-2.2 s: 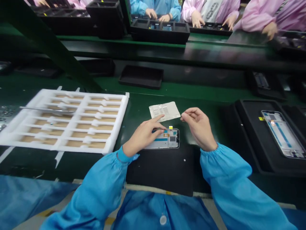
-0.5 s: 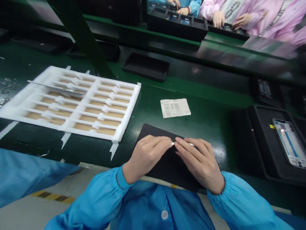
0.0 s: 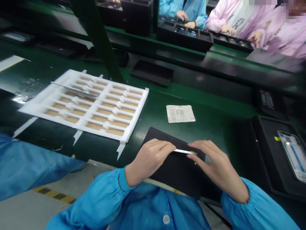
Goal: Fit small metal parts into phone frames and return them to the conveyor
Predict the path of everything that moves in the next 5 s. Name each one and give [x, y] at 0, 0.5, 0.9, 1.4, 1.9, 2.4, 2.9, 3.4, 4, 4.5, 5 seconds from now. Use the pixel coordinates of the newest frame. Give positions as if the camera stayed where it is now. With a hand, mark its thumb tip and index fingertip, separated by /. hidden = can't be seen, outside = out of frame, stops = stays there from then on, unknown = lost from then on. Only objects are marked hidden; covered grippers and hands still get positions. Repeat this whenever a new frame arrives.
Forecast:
phone frame with blue strips: [175, 151] [124, 103] [83, 82] [77, 85] [84, 82] stops
phone frame with blue strips: [293, 155] [293, 155] [293, 155] [293, 155] [293, 155] [293, 149] [265, 150] [194, 146] [180, 142] [176, 142] [176, 143]
shallow black tray: [284, 157] [284, 157] [284, 157] [284, 157] [284, 157] [284, 157] [284, 157] [298, 154] [181, 79] stops
left hand: [171, 149]/[176, 150] [117, 146]/[112, 137] [127, 156]/[129, 145] [124, 156]/[127, 147] [156, 161]/[164, 156] [212, 177]/[218, 177] [255, 166]/[242, 148] [199, 135]/[195, 136] [190, 134]/[185, 135] [185, 135]/[182, 134] [185, 135]/[182, 135]
right hand: [190, 155]/[188, 146] [139, 105]/[141, 105] [94, 80]/[91, 80] [93, 85]/[92, 79] [253, 139]/[259, 136] [288, 157]/outside [271, 174]/[270, 163] [286, 166]/[289, 170] [193, 98]/[190, 98] [189, 118]/[188, 121] [195, 112]/[193, 117]

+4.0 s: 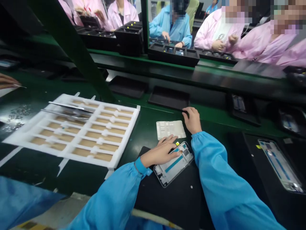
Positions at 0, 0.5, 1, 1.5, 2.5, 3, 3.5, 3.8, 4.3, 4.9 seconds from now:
phone frame with blue strips: [173, 164] [169, 164] [169, 165] [174, 170] [177, 174] [175, 175] [172, 175] [171, 172] [165, 158] [165, 158]
left hand: [182, 155]/[179, 155] [177, 155]/[175, 153] [178, 156]/[175, 155] [176, 169]/[171, 170] [179, 177]/[182, 175] [180, 179]/[182, 177] [182, 177]/[183, 176] [176, 179]/[184, 176] [173, 149]/[175, 150] [174, 148]/[174, 149]
right hand: [183, 114]/[181, 113] [181, 135]/[181, 138] [185, 130]/[185, 134] [204, 154]/[206, 152] [197, 176]/[197, 178] [198, 181]/[189, 178] [197, 181]/[187, 177] [197, 179]/[188, 174] [178, 136]/[177, 138] [188, 128]/[186, 130]

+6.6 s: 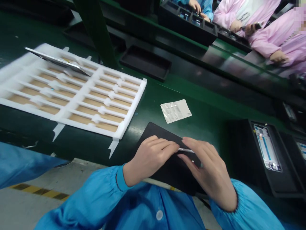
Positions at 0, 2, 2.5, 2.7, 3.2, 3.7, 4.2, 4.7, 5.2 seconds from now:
phone frame with blue strips: [172, 149] [114, 99] stops
phone frame with blue strips: [267, 147] [269, 143] [216, 148] [206, 143] [185, 140] [183, 140] [182, 141] stops
shallow black tray: [272, 157] [272, 157] [272, 157] [282, 155] [201, 79] [199, 72] stops
white sheet of small metal parts: [176, 111] [176, 111] [176, 111] [176, 111] [176, 111] [177, 110] [180, 113] [182, 114] [184, 114]
left hand: [175, 149]/[179, 148] [153, 136]/[169, 132] [216, 150]/[213, 137] [203, 142]/[197, 143] [189, 135]/[185, 135] [186, 136]/[185, 133] [185, 138]/[184, 134] [185, 138]/[183, 134] [185, 139]/[181, 135]
right hand: [185, 155]/[183, 144] [262, 150]/[279, 150] [240, 165]/[253, 153] [261, 158]/[265, 158] [204, 89]/[201, 88] [190, 116]/[189, 117] [190, 121]/[190, 122] [193, 120]/[193, 122] [193, 123]/[191, 124]

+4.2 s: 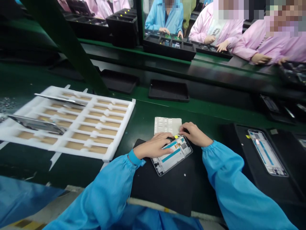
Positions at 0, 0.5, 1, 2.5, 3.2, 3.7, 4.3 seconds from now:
phone frame with blue strips: [171, 155] [171, 156] [171, 157] [176, 163] [174, 161] [174, 165] [163, 154]
white sheet of small metal parts: [168, 127] [170, 127] [172, 128] [177, 131] [177, 131] [177, 131] [173, 129]
left hand: [174, 152]/[174, 148] [174, 152]/[173, 148] [174, 153]/[172, 148] [179, 170]/[184, 158] [178, 164]/[182, 163] [178, 170]/[184, 168] [171, 144]/[172, 144]
right hand: [180, 132]/[181, 134] [181, 132]/[183, 134] [183, 134]/[181, 136] [190, 171]/[188, 157] [193, 166]/[192, 167] [196, 172]/[188, 168] [180, 137]/[179, 139]

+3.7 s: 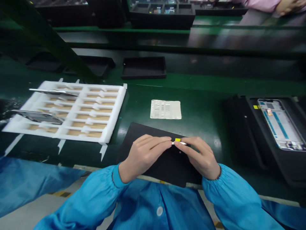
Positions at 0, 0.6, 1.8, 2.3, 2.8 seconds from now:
phone frame with blue strips: [164, 143] [155, 134] [153, 135] [147, 139] [144, 140]
left hand: [166, 146]/[171, 144] [162, 124]/[165, 124] [157, 133]/[162, 131] [149, 138]/[152, 136] [147, 140]/[150, 139]
right hand: [186, 148]/[175, 145] [174, 116]/[173, 119] [182, 130]/[193, 123] [160, 138]/[160, 134] [157, 138]/[154, 137]

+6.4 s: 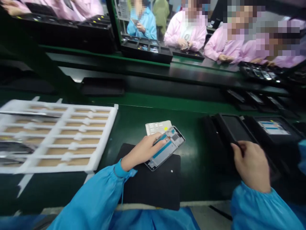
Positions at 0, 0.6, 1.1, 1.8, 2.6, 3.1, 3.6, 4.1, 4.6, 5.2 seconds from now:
phone frame with blue strips: [164, 148] [157, 160] [156, 161] [156, 162] [157, 162] [157, 163] [157, 163] [155, 163] [151, 154] [151, 154]
shallow black tray: [239, 135] [142, 90] stops
left hand: [167, 141]/[167, 141] [163, 153]/[162, 152] [161, 153]/[160, 153] [161, 154]/[160, 154] [161, 165]/[163, 161] [159, 164]/[161, 162] [160, 164]/[162, 163] [160, 166]/[163, 163] [158, 143]/[159, 144] [155, 142]/[156, 145]
right hand: [231, 143]/[231, 142] [158, 103]/[156, 103] [162, 125]/[161, 127] [166, 111]/[166, 115] [167, 162]/[165, 159] [172, 162]/[173, 162] [175, 164]/[167, 163] [174, 165]/[164, 163] [155, 122]/[153, 125] [160, 112]/[159, 115]

